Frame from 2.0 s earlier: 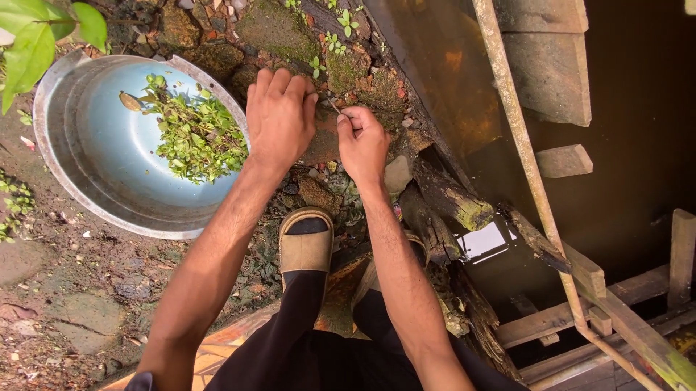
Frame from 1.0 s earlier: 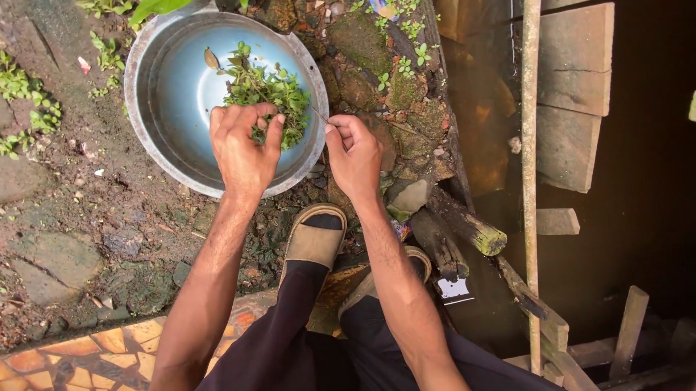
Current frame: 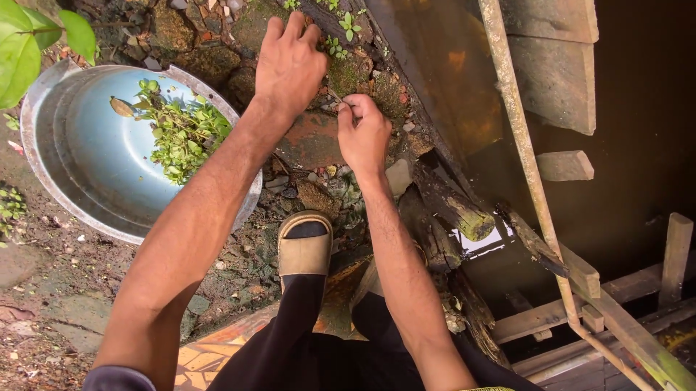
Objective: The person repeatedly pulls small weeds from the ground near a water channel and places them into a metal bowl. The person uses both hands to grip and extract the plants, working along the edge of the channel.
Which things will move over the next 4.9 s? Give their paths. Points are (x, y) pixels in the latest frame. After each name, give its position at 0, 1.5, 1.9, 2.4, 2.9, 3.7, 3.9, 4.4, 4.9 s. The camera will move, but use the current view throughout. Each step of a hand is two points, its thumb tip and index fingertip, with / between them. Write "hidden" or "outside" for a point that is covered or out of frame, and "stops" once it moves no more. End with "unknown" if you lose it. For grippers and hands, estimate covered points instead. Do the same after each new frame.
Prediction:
thin metal pick: (336, 98) (330, 96) (320, 104) (279, 120) (286, 118) (304, 76) (299, 72) (295, 70) (297, 68)
small green weed sprig: hidden (305, 66) (282, 98) (160, 192) hidden hidden hidden hidden hidden
left hand: (304, 78)/(304, 69) (290, 73)/(290, 59) (266, 97)/(268, 98) (177, 181)/(178, 182) (172, 154)/(171, 157) (282, 114)/(269, 101) (284, 100)/(277, 92) (287, 91)/(276, 84) (276, 104)/(279, 71)
right hand: (344, 108)/(344, 101) (337, 106)/(338, 99) (329, 115)/(330, 107) (290, 131)/(291, 124) (299, 128)/(296, 121) (308, 85)/(311, 86) (303, 82)/(306, 83) (296, 81)/(304, 83) (300, 79)/(305, 78)

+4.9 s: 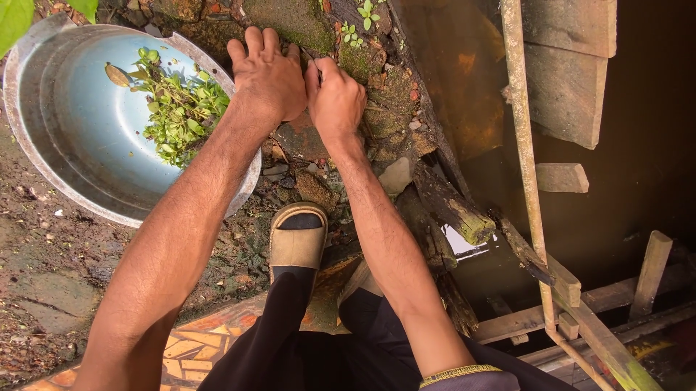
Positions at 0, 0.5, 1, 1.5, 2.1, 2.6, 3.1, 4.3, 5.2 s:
thin metal pick: (308, 54) (307, 54) (307, 59) (319, 68) (217, 146) (222, 161) (281, 103) (451, 118) (369, 57)
left hand: (284, 90)/(289, 56) (284, 89)/(290, 51) (291, 93)/(291, 53) (300, 107)/(306, 57) (201, 193)/(175, 154) (203, 190)/(188, 156) (239, 175)/(210, 174) (358, 88)/(353, 78) (338, 44)/(334, 24)
right hand: (310, 66)/(315, 66) (314, 64)/(317, 55) (316, 69)/(316, 61) (329, 80)/(333, 66) (225, 152)/(221, 146) (230, 164)/(231, 158) (295, 124)/(303, 126) (465, 127)/(449, 131) (378, 73)/(373, 58)

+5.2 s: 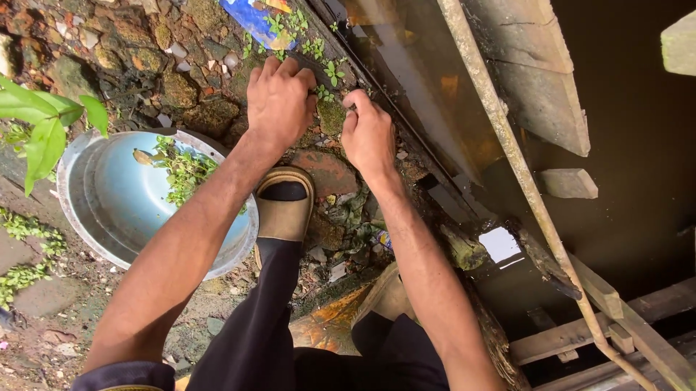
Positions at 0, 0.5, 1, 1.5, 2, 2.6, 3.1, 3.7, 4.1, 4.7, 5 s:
thin metal pick: (341, 104) (344, 109) (340, 106) (339, 103) (338, 105) (333, 111) (243, 166) (204, 178) (274, 151) (364, 117) (388, 107)
small green weed sprig: (324, 93) hidden hidden hidden hidden (320, 96) (230, 167) hidden hidden hidden hidden
left hand: (312, 98)/(307, 82) (315, 89)/(318, 85) (324, 89)/(319, 81) (327, 89)/(318, 80) (327, 89)/(316, 84) (320, 105)/(311, 87) (222, 170)/(215, 170) (150, 204)/(160, 201) (185, 186)/(184, 192) (337, 97)/(334, 84) (358, 94)/(365, 93)
right hand: (353, 116)/(344, 104) (350, 116)/(350, 104) (347, 112)/(344, 103) (347, 111)/(346, 101) (348, 112)/(344, 103) (344, 120)/(340, 110) (264, 171)/(252, 164) (214, 181)/(210, 171) (213, 177)/(227, 154) (376, 127)/(373, 122) (397, 119)/(397, 112)

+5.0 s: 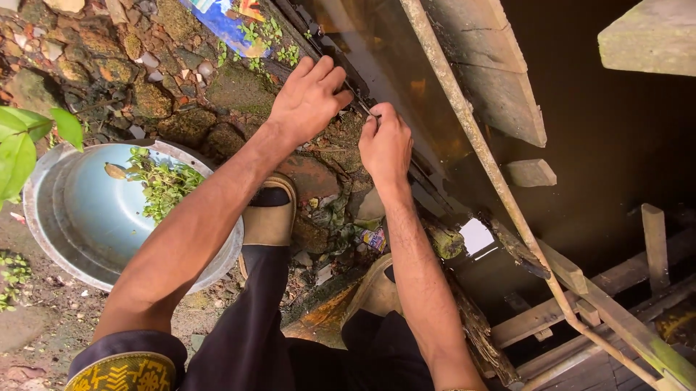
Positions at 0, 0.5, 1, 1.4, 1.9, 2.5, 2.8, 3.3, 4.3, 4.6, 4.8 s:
thin metal pick: (364, 109) (366, 112) (363, 111) (299, 126) (183, 184) (289, 122) (333, 99) (329, 74) (324, 84) (324, 74) (313, 79)
small green weed sprig: hidden hidden hidden hidden hidden hidden hidden hidden (307, 83) (302, 88) (292, 87)
left hand: (335, 97)/(342, 96) (342, 89)/(344, 93) (330, 78)/(334, 88) (257, 128)/(254, 124) (140, 222)/(139, 214) (268, 127)/(258, 120) (316, 89)/(295, 65) (307, 80)/(297, 73) (296, 83)/(290, 79) (291, 88)/(287, 85) (279, 89)/(276, 83)
right hand: (374, 119)/(373, 113) (373, 122)/(373, 115) (374, 122)/(372, 115) (311, 134)/(309, 129) (203, 186)/(192, 180) (298, 129)/(298, 124) (341, 108)/(343, 105) (339, 84)/(337, 75) (340, 82)/(333, 85) (338, 79)/(334, 71) (333, 79)/(320, 72)

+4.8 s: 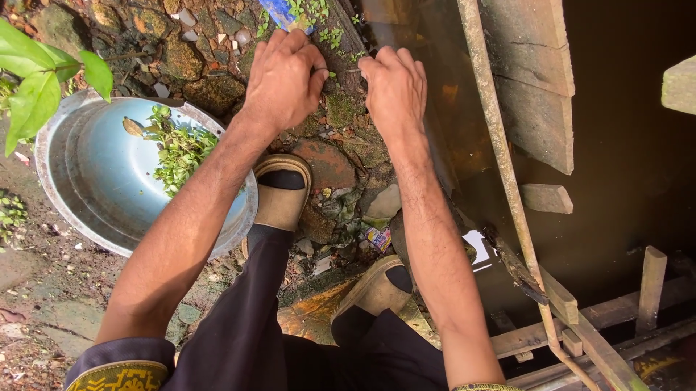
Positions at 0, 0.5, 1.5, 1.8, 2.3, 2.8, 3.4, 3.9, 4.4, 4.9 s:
thin metal pick: (353, 71) (364, 100) (310, 68) (302, 78) (286, 83) (318, 63) (309, 68) (282, 72) (261, 58) (275, 78)
small green weed sprig: (332, 75) (320, 76) (285, 98) (261, 103) (158, 168) hidden hidden hidden hidden hidden
left hand: (318, 75)/(316, 69) (307, 74)/(306, 70) (271, 100)/(267, 93) (254, 105)/(247, 100) (159, 173)/(153, 166) (139, 132)/(145, 135) (273, 78)/(256, 69) (271, 91)/(273, 92) (215, 76)/(217, 67) (234, 90)/(225, 66)
right hand: (373, 74)/(361, 65) (385, 99)/(372, 103) (324, 70)/(324, 70) (318, 81)/(315, 76) (302, 84)/(296, 79) (333, 61)/(331, 62) (324, 67)/(321, 69) (295, 71)/(291, 69) (272, 57)/(271, 54) (290, 81)/(289, 76)

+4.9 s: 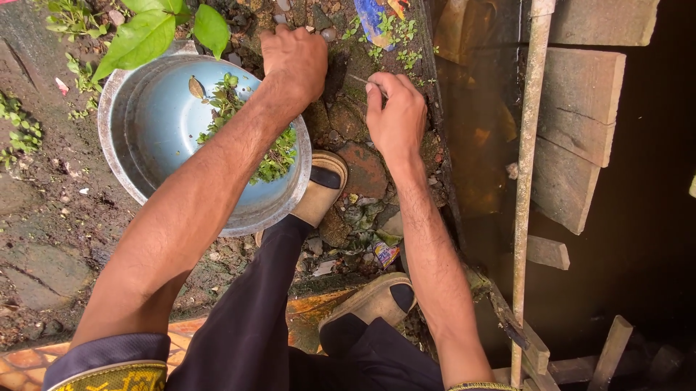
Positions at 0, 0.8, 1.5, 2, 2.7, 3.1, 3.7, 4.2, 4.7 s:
thin metal pick: (358, 79) (354, 95) (289, 120) (422, 124) (434, 125) (433, 121) (313, 116) (285, 123) (432, 120)
small green weed sprig: hidden hidden (398, 101) (398, 101) hidden hidden (266, 123) (236, 143) hidden
left hand: (306, 79)/(303, 55) (320, 77)/(306, 47) (210, 143)/(220, 135) (393, 112)/(399, 97) (382, 105)/(379, 97) (391, 100)/(378, 96) (268, 136)/(259, 132) (232, 150)/(236, 144) (400, 110)/(403, 103)
right hand: (371, 85)/(371, 80) (367, 100)/(367, 95) (314, 126)/(305, 120) (433, 140)/(433, 137) (442, 137)/(442, 137) (442, 133)/(442, 132) (335, 129)/(327, 119) (306, 130)/(295, 118) (445, 136)/(441, 129)

